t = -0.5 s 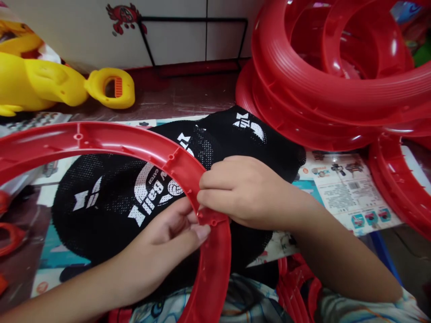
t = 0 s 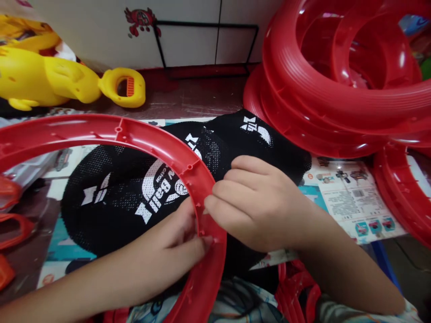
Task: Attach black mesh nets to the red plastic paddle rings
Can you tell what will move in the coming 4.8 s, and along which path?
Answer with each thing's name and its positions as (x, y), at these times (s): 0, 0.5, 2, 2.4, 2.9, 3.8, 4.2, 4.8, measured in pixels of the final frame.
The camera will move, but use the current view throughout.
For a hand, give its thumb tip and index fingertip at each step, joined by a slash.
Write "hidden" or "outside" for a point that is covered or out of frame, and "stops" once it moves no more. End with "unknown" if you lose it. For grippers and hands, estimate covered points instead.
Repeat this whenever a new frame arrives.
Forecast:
red plastic paddle ring: (158, 146) (164, 147) (156, 153) (160, 156) (165, 157) (172, 160) (168, 162) (165, 156)
left hand: (217, 231)/(222, 210) (225, 242)/(229, 209) (222, 240)/(221, 224) (230, 272)/(233, 234) (232, 264)/(234, 234) (220, 303)/(234, 222) (214, 280)/(229, 217) (208, 274)/(219, 235)
right hand: (213, 202)/(215, 209) (212, 204)/(214, 208) (219, 201)/(224, 207) (215, 215)/(211, 223) (220, 211)/(214, 222) (230, 207)/(223, 217) (222, 237)/(211, 232) (207, 227)/(208, 231)

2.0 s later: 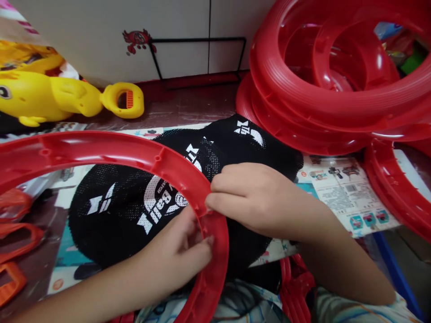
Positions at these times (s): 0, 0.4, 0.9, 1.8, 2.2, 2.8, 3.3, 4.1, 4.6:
red plastic paddle ring: (155, 159) (158, 162) (163, 162) (170, 164) (166, 167) (163, 162) (164, 159) (155, 161) (159, 164)
left hand: (220, 237)/(219, 222) (227, 266)/(230, 231) (228, 258)/(230, 231) (219, 295)/(229, 219) (213, 275)/(225, 215) (208, 271)/(217, 233) (220, 270)/(229, 220) (215, 228)/(214, 214) (214, 230)/(216, 214)
right hand: (214, 200)/(220, 206) (211, 213)/(208, 221) (215, 209)/(211, 219) (222, 203)/(217, 214) (217, 232)/(207, 229) (204, 225)/(206, 228) (211, 216)/(229, 230) (209, 209)/(210, 216) (206, 203)/(207, 212)

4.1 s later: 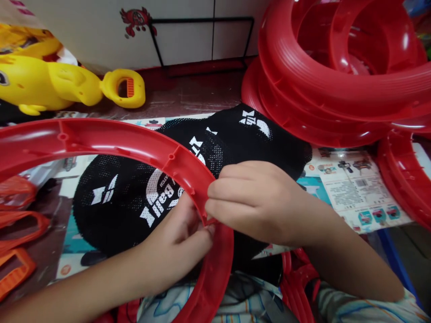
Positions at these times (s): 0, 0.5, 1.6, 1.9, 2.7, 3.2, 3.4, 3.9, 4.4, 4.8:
red plastic paddle ring: (158, 151) (162, 154) (142, 149) (146, 150) (163, 158) (169, 162) (169, 161) (169, 157) (159, 145) (166, 156)
left hand: (221, 221)/(219, 207) (219, 223)/(221, 208) (211, 219)/(210, 205) (214, 216)/(210, 202) (220, 223)/(221, 202) (220, 230)/(218, 210) (224, 228)/(221, 207) (226, 225)/(225, 210) (212, 215)/(215, 195) (218, 248)/(235, 224)
right hand: (215, 201)/(215, 209) (211, 195)/(212, 204) (205, 210)/(217, 221) (202, 209)/(205, 216) (206, 206)/(212, 210) (207, 194)/(214, 202) (209, 188)/(209, 196) (214, 190)/(209, 198) (212, 192)/(210, 197) (211, 195)/(209, 202)

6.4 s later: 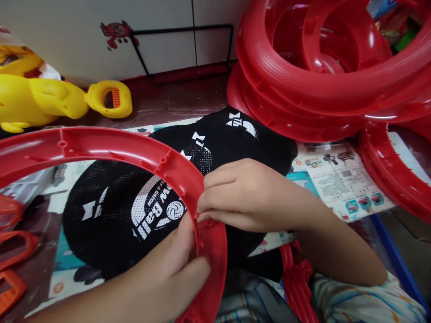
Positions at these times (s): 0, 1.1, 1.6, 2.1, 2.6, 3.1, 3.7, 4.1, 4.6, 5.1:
red plastic paddle ring: (155, 157) (151, 159) (147, 159) (155, 163) (158, 160) (156, 164) (156, 163) (158, 163) (159, 167) (155, 164)
left hand: (207, 248)/(222, 207) (215, 221)/(217, 204) (215, 240)/(224, 206) (215, 244)/(222, 209) (220, 267)/(228, 224) (207, 218)/(202, 197) (222, 262)/(217, 232) (218, 252)/(220, 232) (216, 226)/(215, 221) (211, 233)/(211, 221)
right hand: (203, 207)/(203, 213) (197, 208)/(198, 214) (202, 219)/(205, 233) (207, 204)/(207, 216) (208, 204)/(207, 217) (201, 203)/(202, 212) (205, 218)/(206, 231) (203, 214)/(210, 224) (201, 214)/(210, 221) (204, 206)/(206, 214)

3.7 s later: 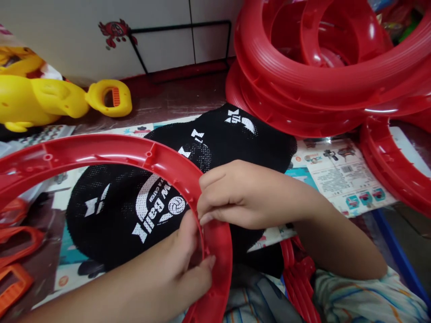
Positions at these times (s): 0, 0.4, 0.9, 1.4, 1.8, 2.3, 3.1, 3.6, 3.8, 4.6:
left hand: (221, 255)/(217, 227) (217, 245)/(220, 226) (215, 220)/(215, 216) (210, 227)/(210, 216) (217, 259)/(217, 247) (216, 214)/(218, 210) (211, 243)/(213, 244) (220, 243)/(222, 229) (218, 222)/(215, 201) (206, 267)/(215, 262)
right hand: (204, 212)/(205, 224) (201, 208)/(209, 218) (200, 208)/(209, 216) (202, 200)/(205, 208) (202, 204)/(201, 219) (199, 201)/(207, 208) (203, 195)/(203, 204) (203, 192)/(203, 201) (199, 196)/(205, 201) (205, 213)/(214, 221)

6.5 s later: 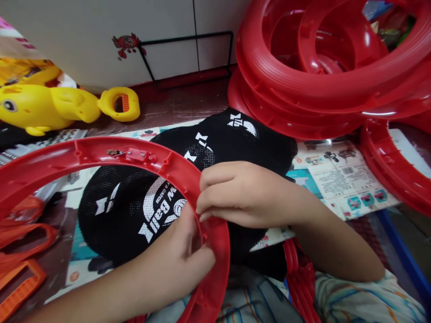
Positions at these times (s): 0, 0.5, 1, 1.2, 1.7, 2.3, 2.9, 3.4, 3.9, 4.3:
left hand: (210, 240)/(215, 220) (221, 214)/(221, 202) (216, 221)/(220, 206) (221, 233)/(226, 212) (233, 245)/(238, 215) (212, 226)/(213, 211) (227, 237)/(231, 223) (210, 220)/(209, 211) (220, 239)/(223, 228) (217, 203)/(214, 201)
right hand: (206, 204)/(203, 216) (205, 194)/(203, 204) (209, 204)/(211, 211) (209, 206)/(209, 215) (210, 202)/(212, 212) (208, 195)/(209, 202) (207, 188)/(211, 196) (205, 183)/(206, 189) (202, 184)/(203, 194) (201, 189)/(203, 192)

